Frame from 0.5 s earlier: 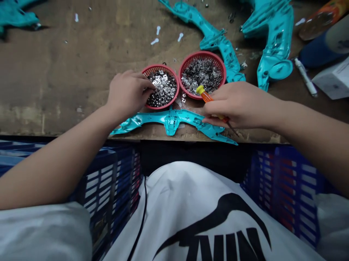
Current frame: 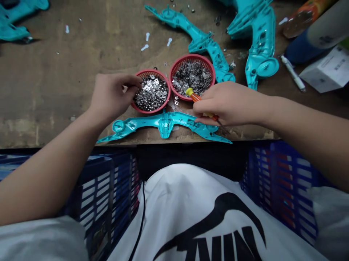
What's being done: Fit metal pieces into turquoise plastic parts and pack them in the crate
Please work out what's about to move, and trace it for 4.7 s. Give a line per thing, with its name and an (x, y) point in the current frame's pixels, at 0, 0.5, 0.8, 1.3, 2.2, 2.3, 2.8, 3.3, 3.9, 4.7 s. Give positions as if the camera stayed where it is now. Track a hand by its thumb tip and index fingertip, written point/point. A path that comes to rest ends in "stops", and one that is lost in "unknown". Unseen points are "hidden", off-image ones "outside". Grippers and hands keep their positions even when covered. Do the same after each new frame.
turquoise plastic bow-shaped part: (165, 123) (165, 123) (165, 123) (165, 123) (171, 122) (167, 123) (160, 118) (159, 118) (159, 118) (169, 126)
orange and yellow screwdriver: (203, 105) (203, 105) (202, 107) (202, 107) (199, 98) (204, 98) (199, 115) stops
left hand: (139, 88)/(143, 85) (146, 88)/(147, 90) (147, 94)/(150, 92) (146, 87)/(147, 91) (180, 124)/(186, 114) (181, 131)/(189, 122) (180, 129)/(188, 126) (179, 129)/(188, 125) (180, 129)/(187, 129) (176, 126)/(173, 126)
right hand: (197, 116)/(199, 117) (197, 116)/(199, 117) (196, 119)/(199, 118) (195, 116)/(195, 117) (185, 106)/(183, 108) (189, 109)/(186, 110) (194, 120)/(192, 122) (195, 120)/(191, 122) (192, 121)/(191, 121) (196, 119)/(196, 116)

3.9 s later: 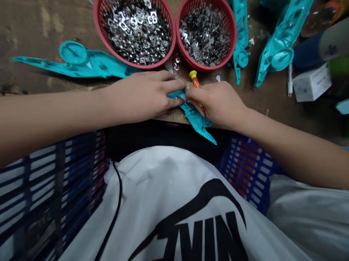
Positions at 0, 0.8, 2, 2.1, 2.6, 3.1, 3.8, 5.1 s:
turquoise plastic bow-shaped part: (148, 81) (162, 98) (161, 97) (161, 98) (162, 97) (162, 100) (161, 106) outside
orange and yellow screwdriver: (198, 91) (202, 90) (204, 101) (212, 93) hidden hidden hidden (214, 102)
small silver metal piece: hidden (178, 92) (179, 93) (179, 93) (179, 92) (177, 95) (174, 102) hidden
left hand: (175, 105)/(181, 107) (171, 99)/(165, 99) (169, 102)/(179, 95) (170, 101)/(180, 93) (171, 101)/(174, 99) (167, 103)/(170, 98) (170, 102)/(166, 102) (156, 122)/(173, 128)
right hand: (192, 99)/(187, 99) (198, 96)/(196, 93) (201, 101)/(198, 99) (205, 97)/(200, 93) (200, 106)/(191, 103) (207, 105)/(200, 102) (191, 119)/(188, 109) (251, 26)/(265, 0)

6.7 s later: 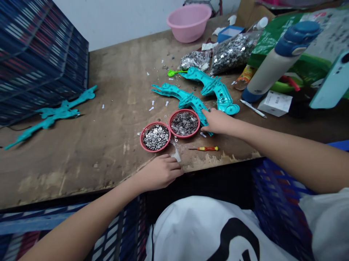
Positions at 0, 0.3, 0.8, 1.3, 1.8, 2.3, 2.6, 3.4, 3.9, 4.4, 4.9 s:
turquoise plastic bow-shaped part: (48, 122) (48, 122) (48, 122) (48, 122) (39, 121) outside (113, 222) (166, 150) (167, 178) (166, 164) (162, 163)
left hand: (177, 173)/(181, 175) (177, 172)/(181, 173) (156, 153)/(161, 152) (93, 125)/(88, 125) (85, 120)/(88, 118) unknown
right hand: (203, 129)/(204, 114) (205, 128)/(203, 111) (206, 131)/(200, 108) (202, 117)/(192, 101) (195, 126)/(188, 126) (186, 144)/(176, 141) (190, 186)/(155, 159) (181, 164)/(180, 153) (207, 144)/(207, 141) (195, 126)/(195, 127) (190, 122)/(191, 125)

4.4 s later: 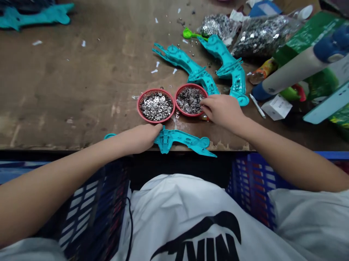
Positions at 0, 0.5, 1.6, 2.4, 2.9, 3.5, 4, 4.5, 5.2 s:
left hand: (152, 138)/(158, 137) (143, 133)/(146, 140) (161, 118)/(161, 120) (157, 114)/(161, 115) (160, 112)/(166, 113) (166, 113)/(168, 107) (172, 148)/(179, 151) (171, 148)/(178, 151) (171, 147)/(177, 152)
right hand: (203, 108)/(201, 109) (197, 102)/(196, 105) (207, 109)/(203, 103) (196, 134)/(190, 134) (195, 131)/(190, 130) (197, 130)/(193, 128) (193, 128)/(188, 128) (192, 127)/(186, 126) (190, 130)/(188, 130)

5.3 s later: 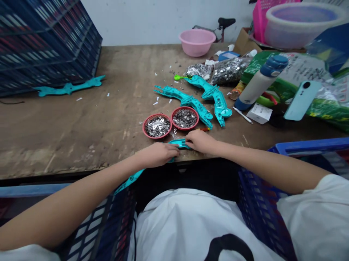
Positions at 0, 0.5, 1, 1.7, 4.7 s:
orange and yellow screwdriver: (204, 130) (204, 130) hidden hidden (198, 137)
left hand: (171, 153)/(177, 157) (157, 131)/(160, 130) (157, 124)/(157, 127) (160, 120)/(158, 119) (179, 150)/(179, 152)
right hand: (186, 143)/(187, 144) (188, 150)/(187, 149) (191, 148)/(191, 149) (194, 144)/(190, 147) (196, 139)/(198, 138)

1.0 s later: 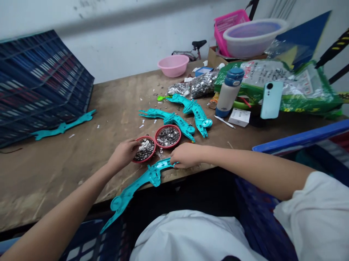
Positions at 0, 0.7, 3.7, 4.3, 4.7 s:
turquoise plastic bow-shaped part: (153, 174) (153, 174) (160, 175) stops
orange and yellow screwdriver: hidden hidden (182, 153) (177, 162) (177, 162)
left hand: (140, 147)/(142, 149) (141, 144)/(140, 143) (165, 170)/(166, 171) (165, 169)/(167, 170) (162, 169)/(167, 165)
right hand: (175, 166)/(176, 166) (177, 161)/(175, 165) (181, 154)/(184, 153) (178, 162)/(182, 162) (176, 164)/(178, 161)

